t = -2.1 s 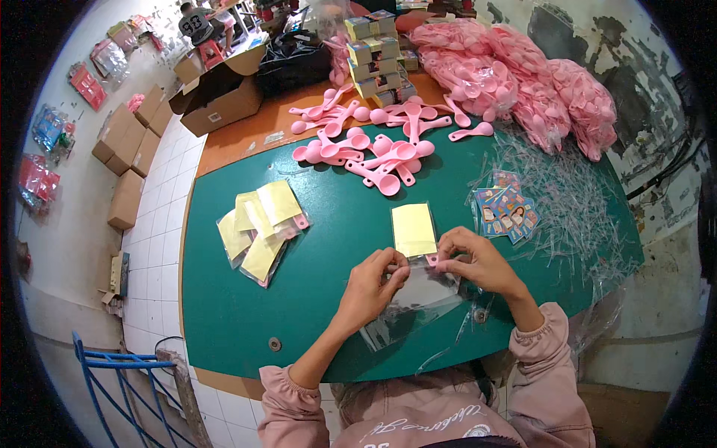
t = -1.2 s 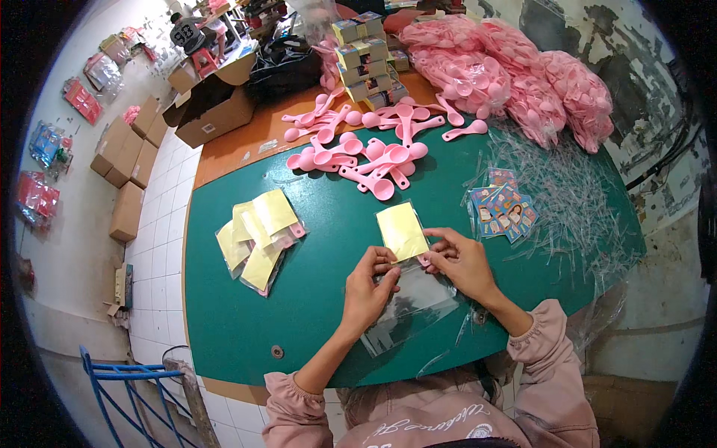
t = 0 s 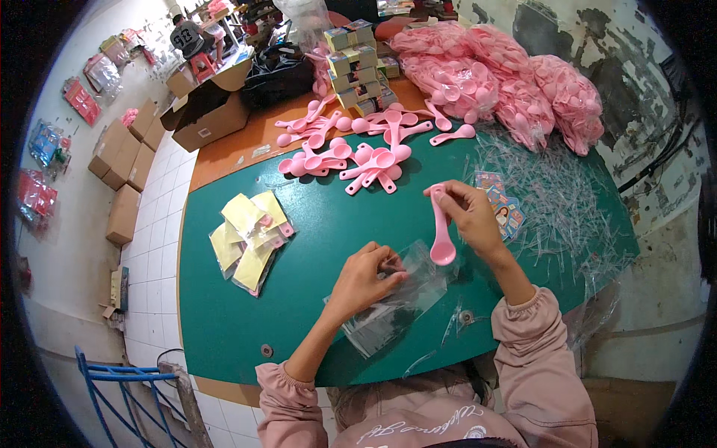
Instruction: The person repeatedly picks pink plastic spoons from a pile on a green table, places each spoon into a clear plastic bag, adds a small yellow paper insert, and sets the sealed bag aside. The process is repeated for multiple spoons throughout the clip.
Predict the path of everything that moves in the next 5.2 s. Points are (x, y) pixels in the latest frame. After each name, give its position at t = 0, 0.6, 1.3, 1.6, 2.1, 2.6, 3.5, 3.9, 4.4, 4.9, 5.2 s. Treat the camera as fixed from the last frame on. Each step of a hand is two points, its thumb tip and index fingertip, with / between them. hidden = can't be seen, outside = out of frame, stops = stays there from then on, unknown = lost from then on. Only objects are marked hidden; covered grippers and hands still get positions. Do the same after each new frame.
pink plastic spoon: (441, 230) (432, 237) (415, 218) (418, 226) (423, 229) (407, 250) (370, 281) (383, 289) (376, 287) (395, 257) (410, 253)
clear plastic bag: (392, 280) (385, 266) (374, 261) (382, 267) (388, 274) (391, 264) (376, 250) (394, 266) (387, 270) (398, 246) (408, 242)
picture card with yellow back: hidden hidden hidden hidden hidden (490, 206) (495, 204) (452, 228) (415, 245) (394, 241) (404, 238)
left hand: (402, 276)/(394, 259) (383, 257)/(384, 251) (376, 249)/(374, 232) (384, 254)/(386, 238) (395, 267)/(395, 232) (395, 258)/(406, 250) (358, 230)/(381, 232) (396, 244)/(411, 249) (393, 251)/(399, 251) (377, 263)/(377, 231) (378, 259)/(371, 230)
right hand: (435, 196)/(429, 195) (434, 207)/(434, 197) (440, 197)/(447, 190) (436, 202)/(443, 190) (439, 202)/(449, 189) (419, 222)/(430, 208) (504, 208)/(510, 190) (461, 210)/(453, 200) (432, 238)/(427, 226) (431, 232)/(430, 229) (430, 231)/(430, 226)

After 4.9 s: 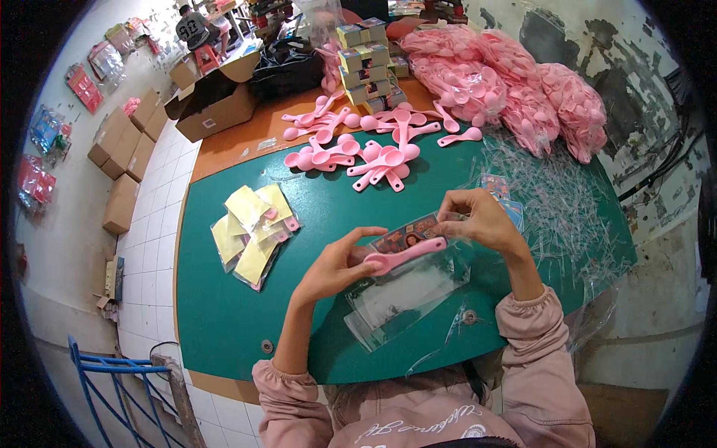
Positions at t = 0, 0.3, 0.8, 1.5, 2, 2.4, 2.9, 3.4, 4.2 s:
pink plastic spoon: (403, 255) (418, 251) hidden hidden hidden (395, 251) (400, 255) (403, 264) (402, 266)
clear plastic bag: (406, 244) (416, 241) (387, 248) (386, 242) (384, 242) (377, 238) (383, 239) (383, 245) (380, 245)
picture card with yellow back: (404, 239) (413, 236) (386, 235) (382, 230) (380, 231) (371, 229) (379, 230) (379, 237) (377, 237)
left hand: (384, 260)/(384, 228) (384, 257)/(378, 227) (379, 273)/(359, 242) (380, 279)/(351, 239) (381, 274)/(347, 234) (375, 270)/(357, 230) (369, 272)/(380, 243) (383, 278)/(376, 268) (379, 271)/(371, 268)
right hand: (439, 231)/(438, 228) (438, 230)/(438, 225) (410, 291)/(401, 272) (394, 301)/(390, 283) (390, 302)/(390, 287) (469, 229)/(470, 222) (409, 270)/(405, 253) (410, 266)/(409, 262) (405, 254)/(406, 252)

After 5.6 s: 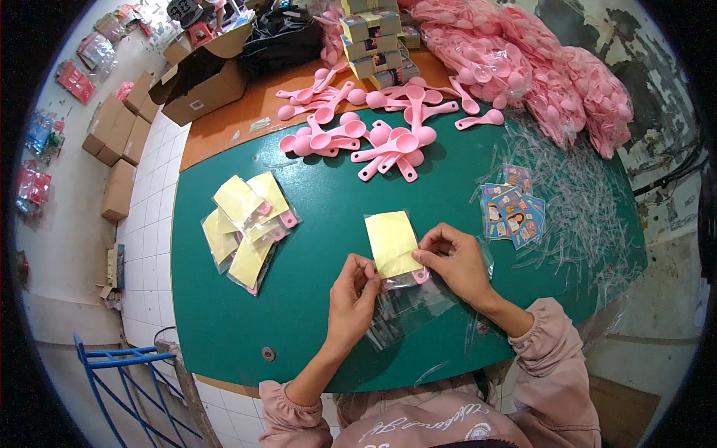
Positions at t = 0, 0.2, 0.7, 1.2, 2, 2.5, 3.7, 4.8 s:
clear plastic bag: (395, 249) (398, 247) (394, 255) (276, 245) stops
picture card with yellow back: (393, 243) (395, 241) (392, 250) (276, 242) stops
pink plastic spoon: (481, 120) (481, 120) (481, 120) (480, 119) (473, 213) (462, 205) (458, 231) (446, 246)
clear plastic bag: hidden hidden hidden (418, 281) (417, 285) (402, 268) (407, 283) (402, 310)
left hand: (380, 275)/(370, 270) (373, 266)/(367, 252) (383, 263)/(372, 238) (260, 245)/(234, 220) (418, 254)/(412, 241) (412, 242)/(407, 233) (422, 260)/(423, 243) (407, 279)/(420, 269)
right hand: (416, 254)/(424, 248) (418, 251)/(420, 245) (418, 261)/(415, 248) (470, 127)/(462, 118) (495, 189)/(486, 175) (490, 193)/(488, 178) (479, 208)/(475, 190) (465, 216)/(478, 201)

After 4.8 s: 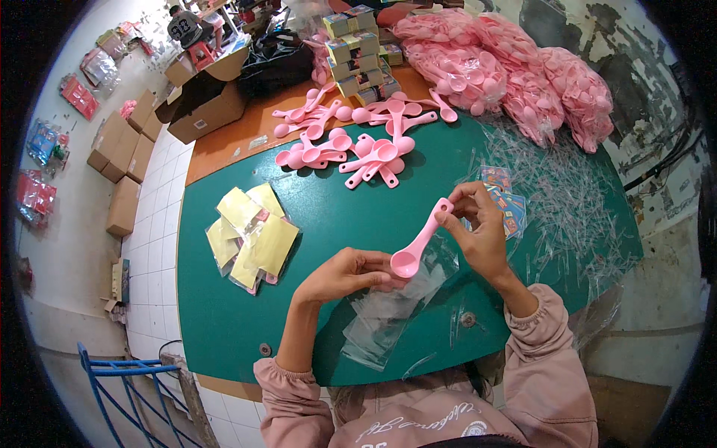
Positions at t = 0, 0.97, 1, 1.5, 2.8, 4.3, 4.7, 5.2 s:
pink plastic spoon: (421, 240) (413, 254) (414, 250) (373, 279) (381, 281) (393, 264) (397, 264) (403, 263)
clear plastic bag: (387, 302) (391, 275) (392, 273) (379, 253) (392, 267) (393, 248) (387, 235) (389, 238)
picture card with yellow back: hidden (490, 208) (490, 208) (476, 207) (422, 244) (393, 242) (383, 222) (384, 225)
left hand: (390, 274)/(404, 267) (393, 240)/(408, 232) (389, 239)/(404, 232) (374, 228)/(396, 231) (401, 243)/(409, 232) (362, 268)/(358, 221) (372, 277)/(354, 252) (372, 294)/(360, 268)
right hand: (440, 213)/(452, 199) (426, 230)/(432, 213) (431, 224)/(436, 208) (484, 225)/(491, 202) (413, 235)/(422, 221) (422, 243)/(426, 240) (409, 279)/(401, 245) (395, 301)/(395, 286)

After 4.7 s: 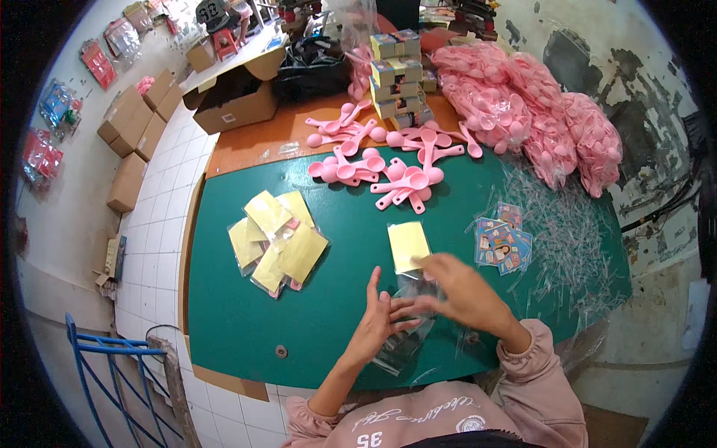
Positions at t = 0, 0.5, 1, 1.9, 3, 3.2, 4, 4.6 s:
pink plastic spoon: (414, 283) (417, 283) (421, 284) (428, 286) (423, 298) (421, 298) (303, 259) (303, 259)
clear plastic bag: (410, 258) (408, 259) (408, 263) (415, 269) (404, 273) (402, 273) (283, 240) (283, 240)
picture card with yellow back: (409, 246) (407, 248) (408, 253) (414, 259) (404, 267) (402, 267) (282, 238) (282, 238)
pink plastic spoon: hidden hidden hidden (405, 184) (405, 184) (405, 184) (402, 185) (450, 242)
left hand: (392, 294)/(375, 269) (388, 309)/(377, 283) (393, 299)/(384, 273) (391, 306)/(392, 285) (397, 297)/(389, 296) (394, 296)/(390, 294) (416, 279)/(408, 257) (412, 270)/(410, 263)
right hand: (427, 299)/(423, 269) (409, 317)/(411, 304) (404, 320)/(407, 310) (432, 302)/(434, 288) (427, 287)/(431, 287) (427, 286)/(429, 283) (398, 190)/(396, 177) (465, 218)/(463, 210)

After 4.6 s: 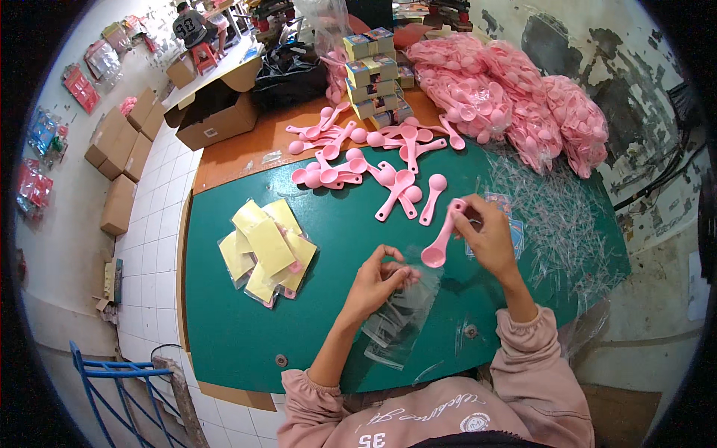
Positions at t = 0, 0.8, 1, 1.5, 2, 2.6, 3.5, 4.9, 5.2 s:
pink plastic spoon: (444, 236) (437, 257) (443, 247) (428, 274) (399, 302) (410, 309) (426, 303) (410, 277) (410, 280)
clear plastic bag: (403, 296) (401, 302) (407, 302) (414, 291) (411, 282) (427, 293) (421, 290) (399, 258) (396, 261)
picture card with yellow back: hidden hidden hidden (489, 227) (494, 231) (478, 255) (437, 284) (399, 246) (395, 251)
left hand: (408, 267)/(405, 261) (413, 265)/(416, 250) (411, 263)/(414, 253) (416, 272)/(427, 276) (404, 260)/(421, 260) (431, 275)/(442, 279) (429, 285)/(423, 252) (358, 300)/(392, 308) (354, 299)/(395, 311)
right hand: (457, 211)/(455, 203) (452, 233)/(448, 219) (456, 231)/(454, 216) (445, 245)/(444, 237) (503, 237)/(511, 222) (483, 242)/(472, 232) (451, 289)/(451, 281) (392, 319)/(394, 306) (392, 319)/(396, 310)

